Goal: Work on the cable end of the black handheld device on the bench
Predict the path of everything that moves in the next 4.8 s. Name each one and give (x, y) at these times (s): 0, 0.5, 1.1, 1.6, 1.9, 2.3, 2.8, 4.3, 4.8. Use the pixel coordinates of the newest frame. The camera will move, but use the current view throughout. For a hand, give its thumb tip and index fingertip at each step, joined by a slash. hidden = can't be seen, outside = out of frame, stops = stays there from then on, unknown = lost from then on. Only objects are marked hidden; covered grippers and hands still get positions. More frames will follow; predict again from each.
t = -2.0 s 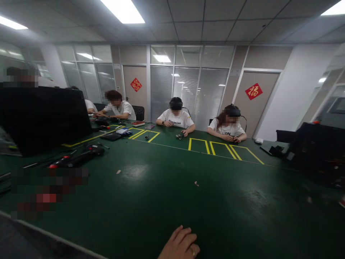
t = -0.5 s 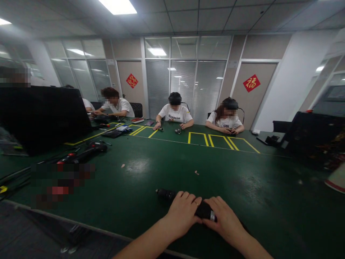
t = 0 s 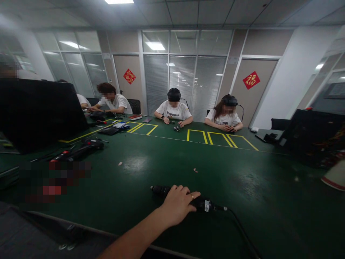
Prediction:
black corded electric screwdriver: (182, 199) (176, 197) (175, 193) (175, 194) (175, 195) (174, 195) (176, 195) (177, 198) (178, 197)
left hand: (197, 210)/(201, 194) (191, 204)/(196, 194) (206, 203)/(205, 195) (206, 201)/(206, 198) (207, 203)/(209, 202) (208, 204)/(208, 202) (208, 205)/(208, 202) (208, 208)/(208, 206) (209, 205)/(209, 206)

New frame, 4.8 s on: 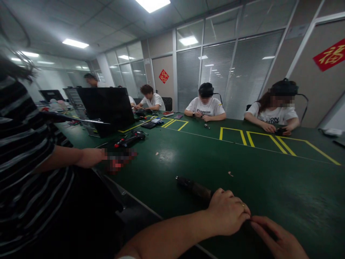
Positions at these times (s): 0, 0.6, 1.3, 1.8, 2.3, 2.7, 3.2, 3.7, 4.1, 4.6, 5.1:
left hand: (250, 216)/(248, 217) (247, 218)/(248, 215) (246, 217)/(248, 214) (249, 218)/(249, 216) (248, 217)/(250, 216) (249, 218)/(251, 219) (247, 216)/(253, 218) (247, 217)/(252, 218) (247, 218)/(254, 219) stops

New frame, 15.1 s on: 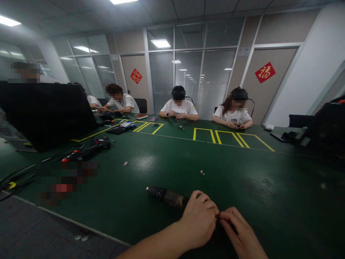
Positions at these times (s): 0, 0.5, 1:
left hand: (218, 219)/(219, 218) (217, 219)/(219, 219) (218, 221)/(226, 208)

